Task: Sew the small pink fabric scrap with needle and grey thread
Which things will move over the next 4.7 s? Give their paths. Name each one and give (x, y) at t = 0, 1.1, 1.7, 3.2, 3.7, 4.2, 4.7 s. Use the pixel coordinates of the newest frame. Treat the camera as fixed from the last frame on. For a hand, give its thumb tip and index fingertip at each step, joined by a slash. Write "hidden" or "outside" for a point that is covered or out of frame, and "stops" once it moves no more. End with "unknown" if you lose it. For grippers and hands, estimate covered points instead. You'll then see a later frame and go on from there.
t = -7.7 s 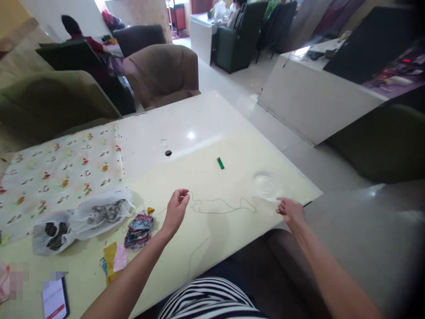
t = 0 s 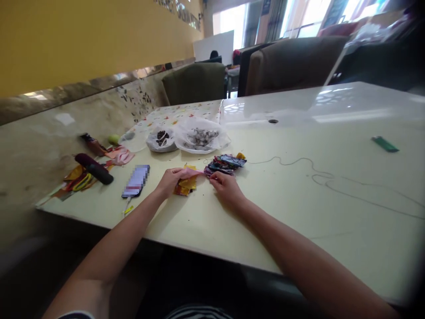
small pink fabric scrap: (195, 174) (197, 177) (200, 177) (202, 204) stops
needle with grey thread: hidden hidden hidden (146, 186) (103, 195) (154, 267) (206, 278)
left hand: (191, 171)/(191, 174) (188, 166)/(189, 167) (200, 177)/(200, 171) (138, 187)/(140, 190) (91, 189)/(92, 195) (142, 247)/(146, 251) (176, 240)/(185, 249)
right hand: (211, 180)/(211, 183) (195, 178)/(207, 182) (200, 172)/(207, 174) unknown

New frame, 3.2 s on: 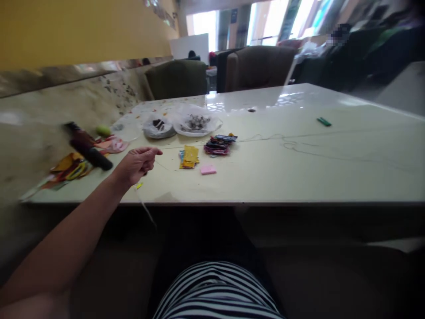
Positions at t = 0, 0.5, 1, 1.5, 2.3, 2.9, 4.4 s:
needle with grey thread: (166, 151) (132, 156) (199, 182) (234, 186) (239, 163) (235, 163) (213, 204)
left hand: (160, 151)/(160, 155) (122, 148)/(121, 157) (191, 167)/(190, 175) (206, 173)/(212, 182) (212, 184)/(216, 187) (208, 189)/(209, 186) (205, 204)/(205, 205)

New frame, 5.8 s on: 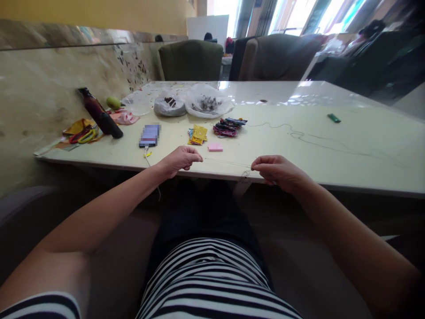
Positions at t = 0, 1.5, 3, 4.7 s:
needle with grey thread: (236, 166) (220, 166) (229, 169) (219, 178)
left hand: (202, 160)/(200, 161) (217, 168)/(217, 161) (211, 277)/(229, 273) (220, 183)/(208, 184)
right hand: (251, 169)/(254, 170) (218, 167)/(224, 171) (227, 165)/(234, 171) (219, 179)/(227, 188)

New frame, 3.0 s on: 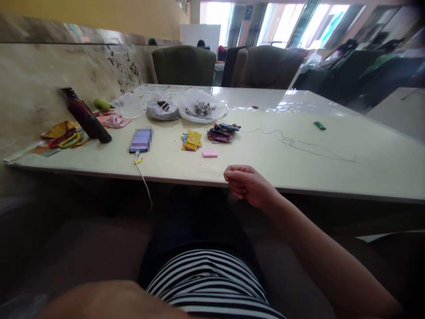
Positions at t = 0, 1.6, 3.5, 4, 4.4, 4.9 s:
small pink fabric scrap: (210, 153) (210, 153) (210, 153) (215, 149) (213, 122) (212, 127)
needle with grey thread: (225, 178) (215, 187) (270, 159) (228, 142) (230, 147) (228, 147)
left hand: (209, 318)/(230, 308) (216, 193)/(203, 194) (164, 172)/(158, 178) (210, 148)/(209, 148) (215, 121)/(210, 125) (214, 126)/(207, 133)
right hand: (223, 174)/(230, 180) (215, 189)/(223, 198) unknown

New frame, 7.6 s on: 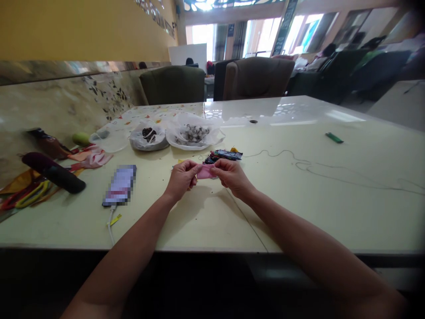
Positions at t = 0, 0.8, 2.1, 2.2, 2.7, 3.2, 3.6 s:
small pink fabric scrap: (206, 171) (201, 170) (201, 176) (201, 176) (200, 178) (197, 174) (197, 174)
needle with grey thread: (234, 199) (233, 200) (232, 199) (232, 199) (233, 200) (207, 171) (206, 171)

